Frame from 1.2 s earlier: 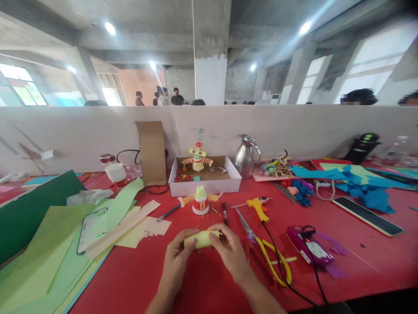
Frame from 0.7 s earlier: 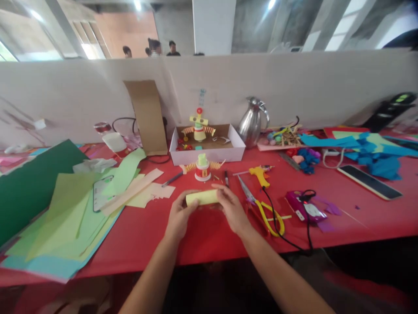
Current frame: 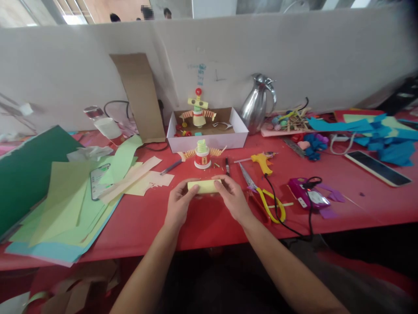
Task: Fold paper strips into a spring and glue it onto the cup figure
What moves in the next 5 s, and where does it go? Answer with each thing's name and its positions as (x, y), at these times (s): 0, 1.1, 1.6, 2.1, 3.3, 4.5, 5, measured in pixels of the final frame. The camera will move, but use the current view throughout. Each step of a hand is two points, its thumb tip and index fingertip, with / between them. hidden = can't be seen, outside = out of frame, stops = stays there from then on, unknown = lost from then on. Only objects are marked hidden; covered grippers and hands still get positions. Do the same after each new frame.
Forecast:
yellow hot glue gun: (262, 161) (262, 161) (262, 161) (259, 158) (217, 133) (211, 133) (213, 132)
left hand: (198, 186)/(198, 181) (196, 179)/(198, 189) (196, 177)/(197, 187) (195, 188)/(195, 182) (195, 160)/(204, 153) (199, 161)/(205, 153) (199, 162)/(205, 154)
right hand: (216, 182)/(213, 180) (214, 176)/(217, 187) (213, 177)/(211, 180) (258, 160)/(260, 156) (212, 141)/(220, 151) (208, 142)/(215, 149) (208, 142)/(216, 148)

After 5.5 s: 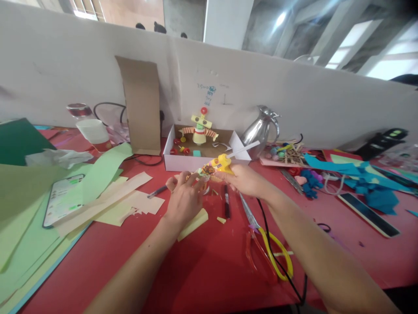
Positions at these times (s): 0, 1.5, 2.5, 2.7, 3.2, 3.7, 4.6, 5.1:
pale yellow paper tube: (193, 224) (190, 226) (204, 165) (204, 165) (205, 167) (205, 166) (200, 161) (203, 165)
yellow hot glue gun: (221, 164) (264, 189) stops
left hand: (199, 189)/(207, 180) (198, 187)/(207, 179) (194, 189)/(208, 176) (193, 189)/(206, 177) (195, 170)/(204, 167) (195, 170)/(204, 164) (157, 177)/(153, 168) (159, 178)/(155, 169)
right hand: (215, 172)/(220, 177) (208, 224)/(197, 220) (213, 157)/(210, 163) (213, 159)/(209, 164) (210, 161)/(208, 167) (211, 160)/(207, 163) (220, 149)/(212, 147) (213, 169)/(209, 163)

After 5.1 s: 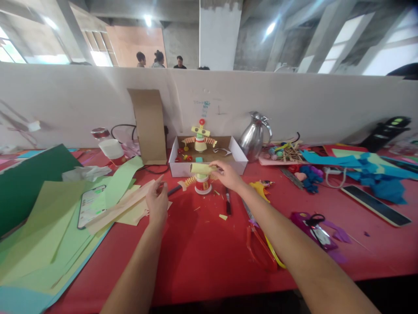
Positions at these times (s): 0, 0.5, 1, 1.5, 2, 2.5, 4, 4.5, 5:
pale yellow paper tube: (202, 168) (202, 165) (198, 164) (198, 164) (203, 165) (206, 165) (215, 144) (174, 204) (144, 174)
left hand: (167, 183)/(164, 175) (166, 183)/(163, 176) (164, 183)/(163, 176) (233, 228)/(241, 220) (204, 191)/(209, 176) (205, 191)/(208, 178) (202, 185)/(206, 175) (187, 222)/(188, 208) (151, 186)/(149, 184)
right hand: (212, 171)/(208, 166) (215, 165)/(210, 160) (220, 160)/(214, 153) (209, 159)/(201, 152) (211, 170)/(206, 162) (213, 166)/(211, 167) (222, 151)/(220, 147) (186, 212)/(182, 209) (185, 231)/(179, 220)

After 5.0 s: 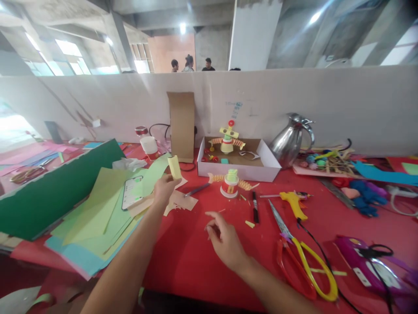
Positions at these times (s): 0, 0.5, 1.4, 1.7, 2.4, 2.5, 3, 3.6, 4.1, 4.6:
pale yellow paper tube: (175, 168) (188, 172) (232, 226) (230, 229) (223, 219) (224, 215) (225, 216) (225, 216) hidden hidden
paper cup robot with head and red ball: (228, 140) (228, 140) (228, 140) (228, 140) (228, 140) (228, 140) (228, 140) (228, 140) (249, 151) (239, 139)
left hand: (181, 180)/(178, 178) (187, 182)/(184, 175) (226, 233)/(221, 219) (232, 237)/(216, 209) (225, 223)/(222, 205) (225, 222)/(221, 204) (221, 216)/(209, 189) (235, 149)/(237, 151) (241, 164)/(244, 156) (232, 151)/(232, 147)
right hand: (210, 228)/(205, 216) (210, 229)/(202, 223) (241, 224)/(237, 220) (243, 226)/(235, 224) (271, 251)/(263, 241) (271, 251)/(262, 242) (272, 252)/(262, 246) (272, 150)/(266, 150) (259, 150)/(255, 151) (243, 128)/(244, 129)

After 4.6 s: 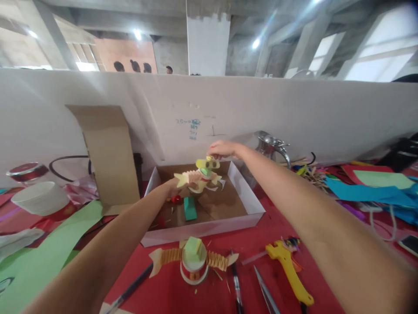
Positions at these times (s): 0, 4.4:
paper cup robot with head and red ball: (204, 175) (187, 169)
left hand: (199, 187)/(198, 179) (183, 188)/(178, 182)
right hand: (208, 157)/(210, 158) (196, 162)/(192, 155)

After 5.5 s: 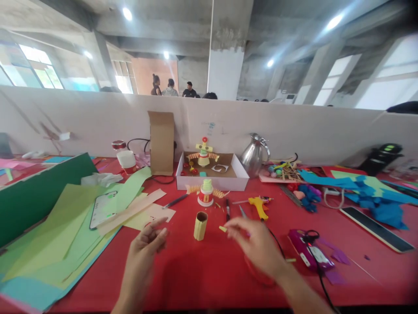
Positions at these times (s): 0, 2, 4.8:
pale yellow paper tube: (201, 226) (201, 226) (191, 216)
right hand: (229, 227)/(223, 227) (220, 169)/(219, 167) outside

